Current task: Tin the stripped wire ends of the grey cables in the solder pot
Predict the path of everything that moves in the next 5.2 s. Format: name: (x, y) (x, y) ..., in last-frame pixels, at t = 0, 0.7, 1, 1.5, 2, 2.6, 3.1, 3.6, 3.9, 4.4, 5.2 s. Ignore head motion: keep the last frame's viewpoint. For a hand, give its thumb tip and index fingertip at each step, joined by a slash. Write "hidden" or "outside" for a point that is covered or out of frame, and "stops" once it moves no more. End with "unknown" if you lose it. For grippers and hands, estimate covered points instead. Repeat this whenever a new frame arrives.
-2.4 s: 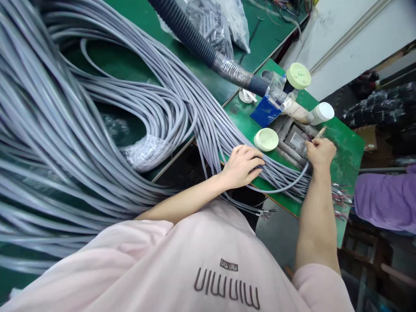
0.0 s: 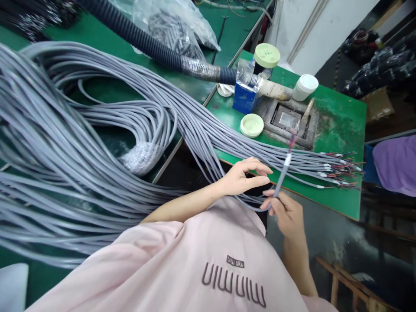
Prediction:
grey cable with stripped wire ends: (278, 186) (253, 208) (254, 209) (252, 211) (259, 203) (261, 182) (280, 165) (281, 162) (301, 156) (298, 160) (298, 160)
left hand: (269, 182)/(270, 176) (274, 183)/(267, 182) (269, 166)/(269, 164) (267, 166)/(262, 167) (272, 170)/(266, 173) (262, 155)/(262, 160) (236, 145)/(238, 145) stops
right hand: (272, 198)/(264, 196) (261, 191)/(255, 194) (260, 193)/(254, 194) (258, 196)/(253, 196) (270, 174)/(273, 166) (266, 146)/(264, 150) (257, 118)/(262, 125) (258, 116)/(263, 122) (298, 110)/(303, 117) (298, 117)/(300, 121) (296, 117)/(299, 121)

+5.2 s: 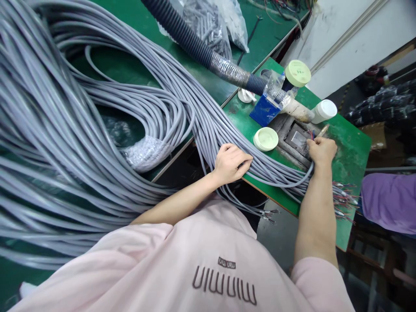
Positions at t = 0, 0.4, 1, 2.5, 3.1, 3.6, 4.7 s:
grey cable with stripped wire ends: (300, 181) (299, 189) (277, 228) (261, 226) (258, 221) (263, 221) (317, 144)
left hand: (249, 161)/(251, 161) (251, 162)/(252, 162) (287, 190)/(284, 188) (279, 216)/(277, 218) (269, 199)/(272, 202) (269, 183)/(272, 187) (233, 149)/(236, 144)
right hand: (309, 140)/(310, 143) (314, 149)/(312, 155) (288, 190)/(282, 195) (300, 194)/(299, 200) (282, 192)/(280, 190) (266, 200)/(262, 194) (285, 119)/(279, 121)

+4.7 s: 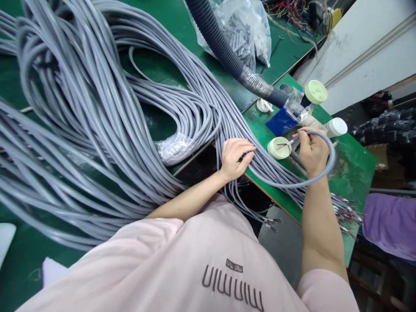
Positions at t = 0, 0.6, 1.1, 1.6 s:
grey cable with stripped wire ends: (332, 159) (344, 157) (352, 156) hidden

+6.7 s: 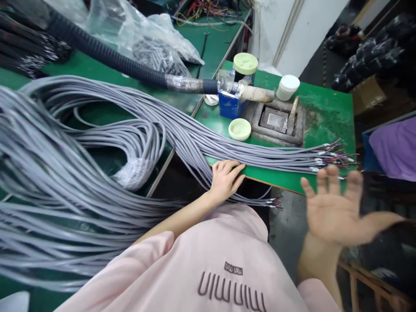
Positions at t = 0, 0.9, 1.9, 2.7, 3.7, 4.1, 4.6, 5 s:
grey cable with stripped wire ends: hidden (303, 173) (279, 179) (287, 182) (280, 189) (285, 211) (305, 212) (266, 225)
left hand: (242, 175)/(244, 165) (241, 175)/(238, 164) (261, 178)/(267, 177) (260, 180)/(259, 179) (265, 201)/(261, 199) (261, 209)/(260, 208) (259, 210)/(259, 210) (278, 198)/(272, 196)

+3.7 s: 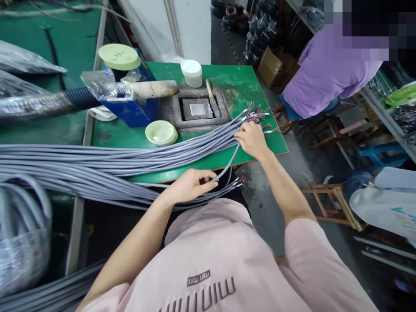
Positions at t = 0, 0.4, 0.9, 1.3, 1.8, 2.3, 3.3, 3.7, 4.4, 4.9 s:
grey cable with stripped wire ends: (228, 166) (233, 181) (247, 173) (221, 202) (232, 204) (228, 205) (229, 205) (226, 210) (225, 198) (224, 192)
left hand: (217, 184)/(217, 184) (215, 193)/(218, 192) (215, 195)/(218, 194) (219, 175)/(218, 176) (227, 163)/(227, 159) (220, 158)/(222, 161) (220, 160)/(221, 159) (222, 163)/(223, 165) (223, 165)/(224, 166) (227, 166)/(227, 169)
right hand: (236, 138)/(234, 137) (236, 147)/(233, 146) (264, 159)/(255, 157) (219, 189)/(217, 189) (234, 174)/(229, 181) (230, 175)/(225, 182) (230, 175)/(225, 183) (225, 183)/(222, 192) (222, 178)/(230, 167) (231, 169)/(228, 163)

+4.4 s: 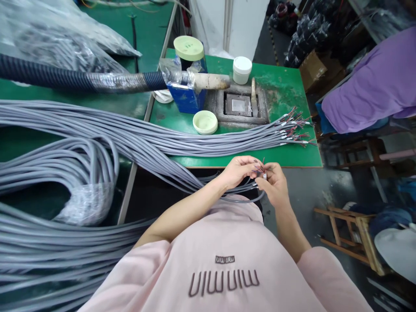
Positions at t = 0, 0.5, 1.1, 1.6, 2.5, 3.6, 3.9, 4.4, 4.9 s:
grey cable with stripped wire ends: (256, 198) (256, 193) (240, 177) (247, 154) (258, 142) (264, 141) (264, 142) (264, 143) (259, 175)
left hand: (262, 166)/(259, 168) (265, 169)/(262, 171) (232, 154)/(233, 155) (217, 153)/(219, 153) (216, 151)/(218, 152) (216, 150)/(218, 151) (216, 150)/(218, 151) (216, 150)/(218, 151) (231, 156)/(231, 154)
right hand: (256, 178)/(263, 170) (266, 172)/(263, 165) (238, 141)/(236, 144) (207, 113)/(212, 117) (238, 93)/(243, 99) (250, 100)/(252, 102) (250, 100)/(252, 102) (249, 99)/(256, 105) (261, 142)/(261, 145)

